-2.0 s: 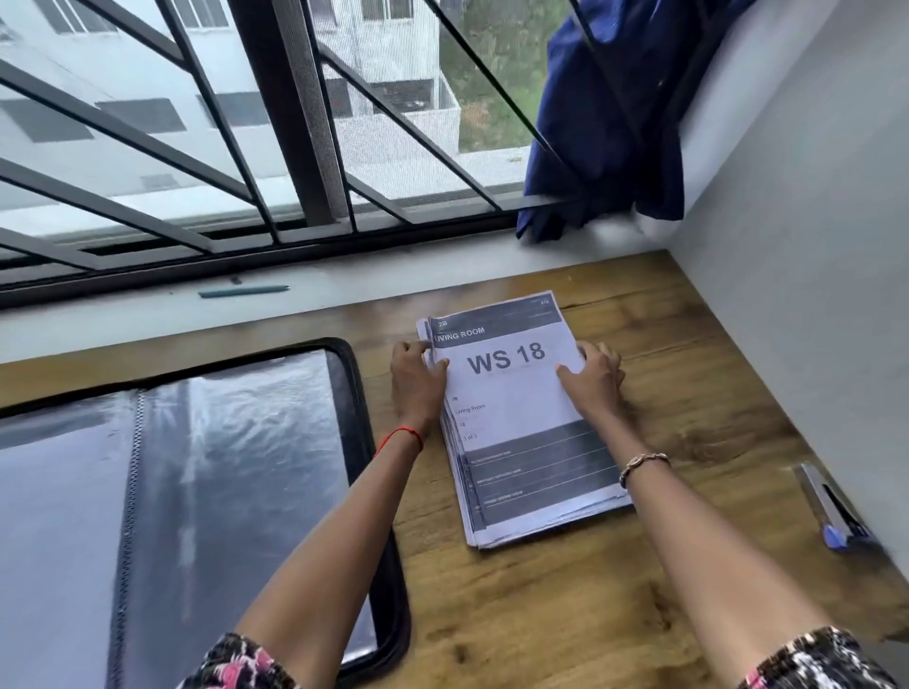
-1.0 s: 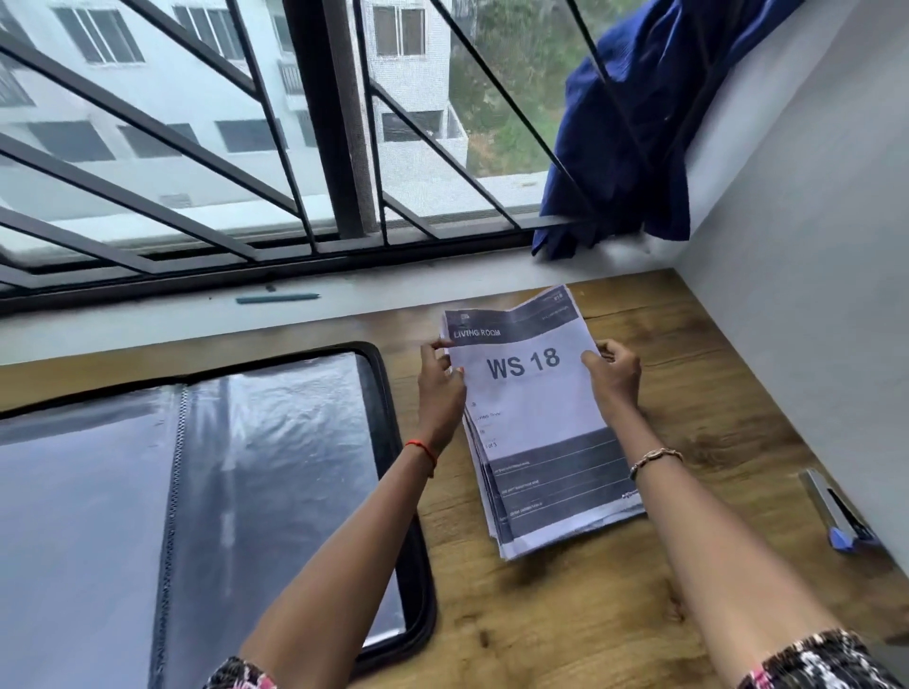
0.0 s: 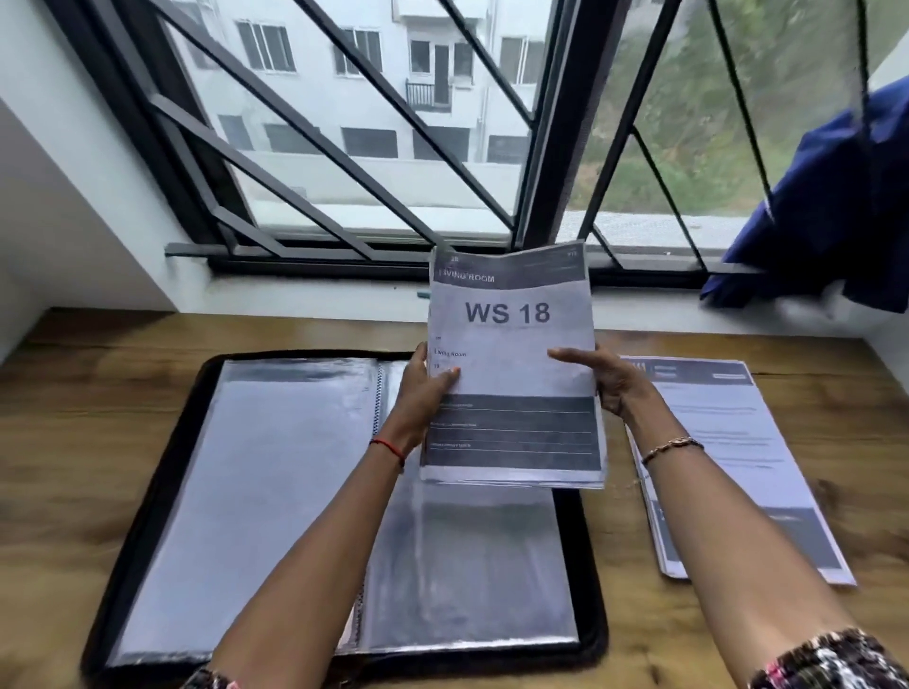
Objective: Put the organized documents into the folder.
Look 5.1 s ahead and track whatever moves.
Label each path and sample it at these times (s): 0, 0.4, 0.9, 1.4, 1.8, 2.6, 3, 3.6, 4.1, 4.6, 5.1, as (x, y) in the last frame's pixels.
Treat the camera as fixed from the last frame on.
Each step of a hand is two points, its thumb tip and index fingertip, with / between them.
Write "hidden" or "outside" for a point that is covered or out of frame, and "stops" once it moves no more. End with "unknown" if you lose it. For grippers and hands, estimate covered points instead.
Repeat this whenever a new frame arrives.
WS 18 living room paper stack: (513, 367) (533, 341) (549, 332) (551, 336) (559, 312) (439, 265) (419, 227) (430, 267) (433, 270) (440, 267) (406, 259)
left hand: (459, 370)/(449, 345) (418, 358)/(416, 348) (436, 375)/(427, 351) (428, 356)/(428, 358) (427, 366)/(424, 367) (421, 377)/(420, 372) (425, 375)/(424, 369) (424, 371)/(422, 369) (423, 363)/(422, 360) (422, 365)/(421, 363) (484, 360)/(481, 361)
right hand: (543, 362)/(539, 343) (561, 363)/(563, 339) (575, 361)/(580, 332) (585, 361)/(583, 335) (581, 345)/(589, 319) (476, 252)/(470, 252) (463, 228)/(461, 225) (467, 250)/(466, 249) (473, 242)/(448, 243) (475, 267)/(476, 260) (444, 265)/(443, 255)

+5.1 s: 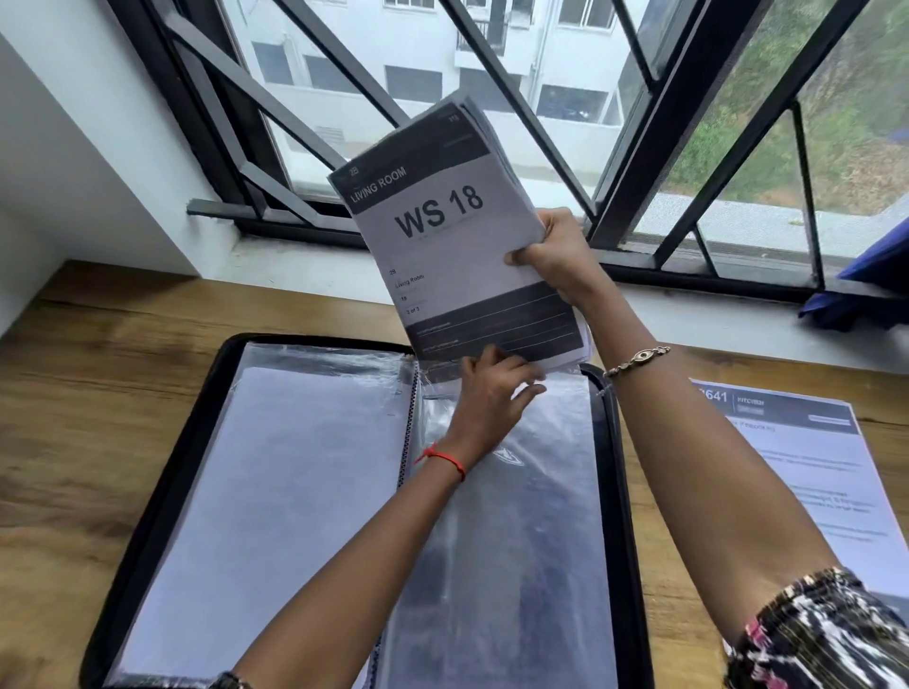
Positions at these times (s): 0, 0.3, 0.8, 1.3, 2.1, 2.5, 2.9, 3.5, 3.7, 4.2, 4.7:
WS 18 living room paper stack: (463, 249) (450, 256) (464, 284) (486, 305) (473, 285) (497, 314) (507, 340) (507, 382) (505, 383) (500, 407) (501, 434)
left hand: (544, 381)/(538, 377) (577, 377)/(574, 378) (572, 372)/(571, 377) (585, 378)/(580, 381) (575, 375)/(556, 373) (577, 363)/(560, 363) (567, 422)/(519, 372) (582, 428)/(543, 392) (585, 433)/(548, 388) (589, 450)/(552, 389) (576, 448)/(544, 404)
right hand: (508, 260)/(509, 248) (495, 262)/(495, 251) (498, 278)/(505, 270) (523, 282)/(522, 270) (508, 280)/(522, 272) (546, 339)/(541, 317) (553, 311)/(553, 314) (569, 354)/(570, 349) (570, 338)/(570, 329) (579, 355)/(580, 347) (580, 357)/(578, 353)

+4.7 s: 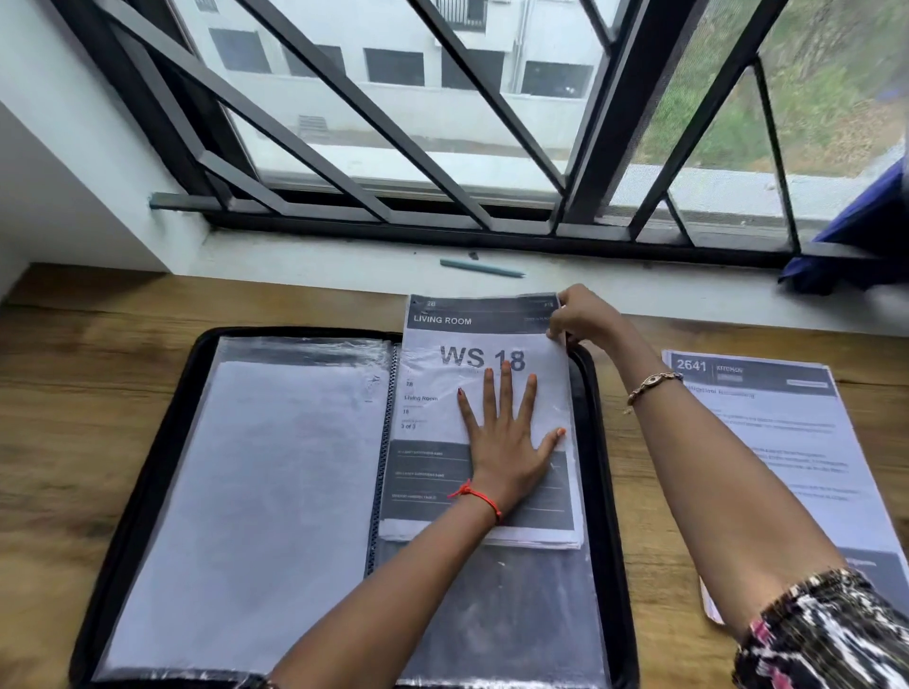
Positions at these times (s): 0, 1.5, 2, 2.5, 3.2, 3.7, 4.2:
WS 18 living room paper stack: (481, 415) (488, 508) (493, 514) (263, 553) hidden hidden hidden
black folder with clear sleeves: (378, 494) (378, 494) (378, 494) (356, 555) (380, 506) stops
left hand: (555, 425)/(524, 383) (512, 454)/(474, 394) (495, 472)/(468, 417) (178, 442)/(301, 446) (231, 471)/(205, 436) (274, 443)/(235, 413) (630, 431)/(621, 409)
right hand: (558, 334)/(554, 331) (543, 340)/(549, 341) (535, 469)/(542, 480) (332, 447)/(310, 418) (317, 473)/(353, 413) (362, 453)/(384, 396) (752, 448)/(775, 435)

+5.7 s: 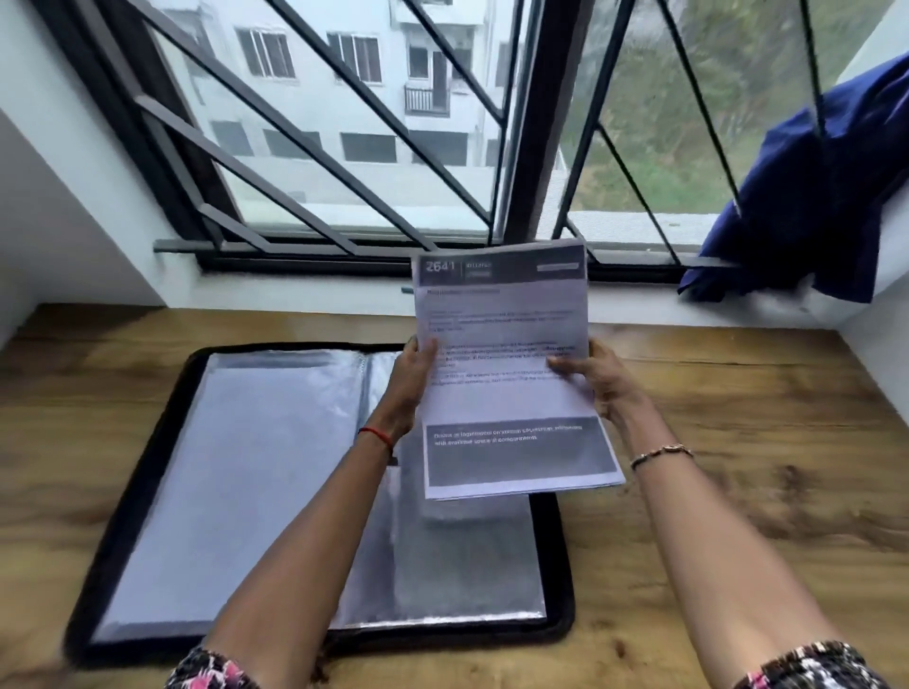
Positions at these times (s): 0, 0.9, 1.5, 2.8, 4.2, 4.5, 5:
2641 kitchen paper stack: (511, 369) (502, 340) (513, 323) (424, 230) (395, 243) (407, 268) (388, 255)
left hand: (437, 341)/(447, 333) (396, 355)/(398, 354) (391, 355)/(396, 355) (407, 378)/(422, 372) (421, 376)/(431, 362) (421, 364)/(429, 362) (427, 345)/(428, 350)
right hand: (546, 370)/(546, 344) (532, 351)/(534, 328) (539, 344)/(545, 318) (462, 217)/(452, 190) (426, 221)/(406, 192) (425, 239)/(404, 216) (415, 243)/(404, 223)

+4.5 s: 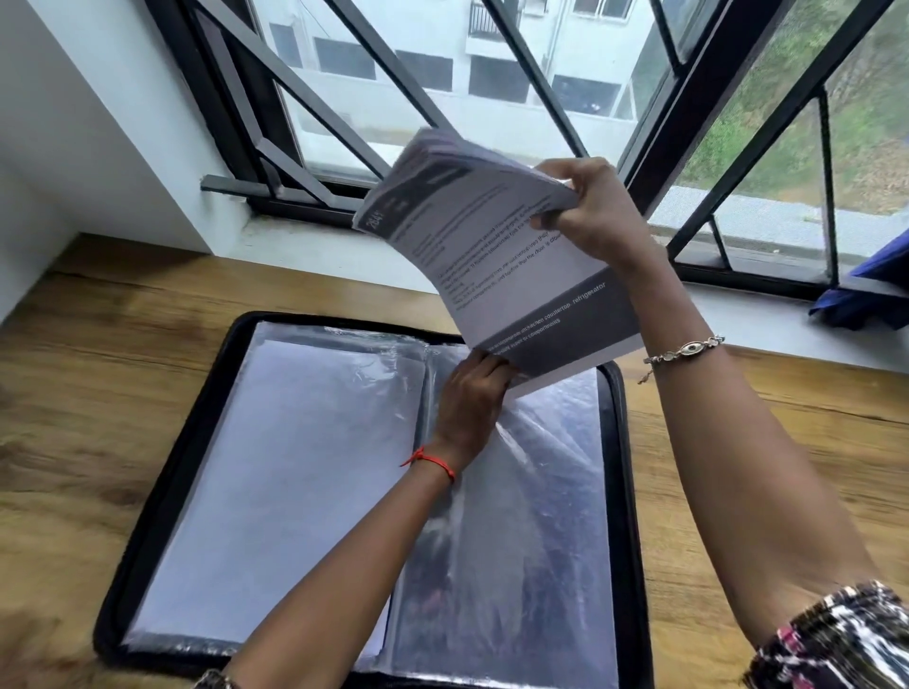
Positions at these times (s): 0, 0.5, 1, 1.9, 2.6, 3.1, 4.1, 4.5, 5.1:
2641 kitchen paper stack: (511, 263) (485, 239) (501, 254) (487, 238) (481, 242) (513, 256) (515, 330) (513, 358) (510, 406)
left hand: (503, 376)/(512, 374) (515, 354)/(512, 358) (521, 365)/(526, 363) (558, 368)/(548, 369) (578, 364)/(576, 363) (587, 373)/(582, 372) (594, 342)/(585, 338) (571, 407)/(537, 361) (574, 439)/(532, 378)
right hand: (536, 223)/(515, 191) (519, 225)/(510, 198) (543, 260)/(541, 225) (525, 241)/(523, 204) (516, 244)/(519, 216) (549, 275)/(560, 250) (564, 327)/(551, 308) (576, 295)/(572, 294) (580, 352)/(587, 347)

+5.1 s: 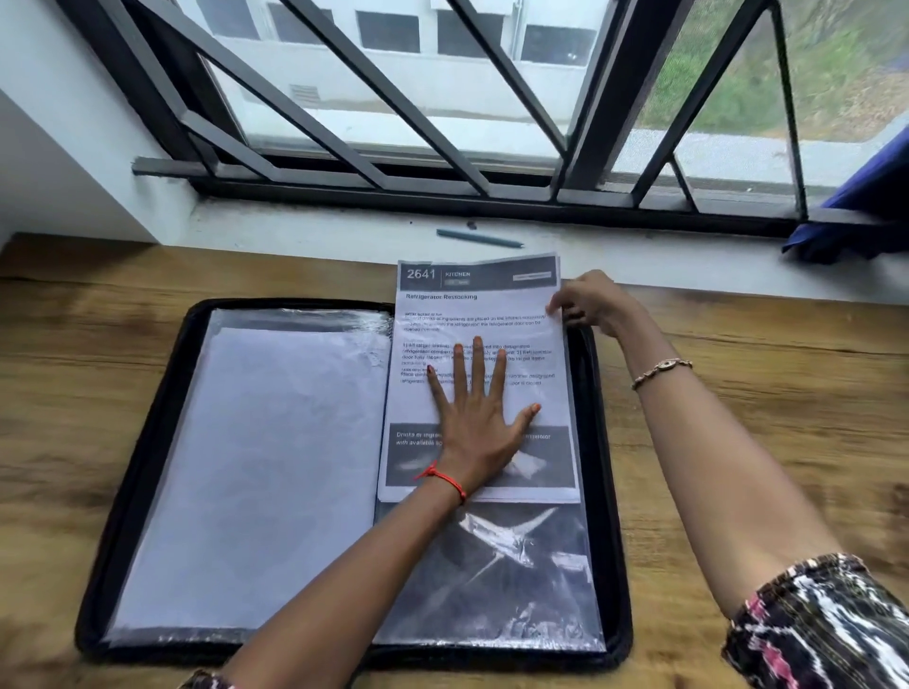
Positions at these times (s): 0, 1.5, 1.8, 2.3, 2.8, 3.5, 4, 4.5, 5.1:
2641 kitchen paper stack: (479, 374) (482, 432) (486, 454) (487, 481) (480, 495) stops
left hand: (541, 400)/(500, 343) (545, 443)/(510, 375) (582, 447)/(562, 404) (560, 452)/(543, 387) (481, 482)/(453, 411) (545, 575)/(515, 484) (425, 574)/(408, 517) (199, 515)/(161, 495) (187, 486)/(199, 476)
right hand: (549, 312)/(554, 306) (500, 302)/(488, 305) (507, 317)/(490, 322) (493, 325)/(488, 330) (488, 420)/(509, 375) (563, 510)/(594, 467) (510, 521)/(541, 470) (326, 483)/(354, 429) (302, 463)/(333, 428)

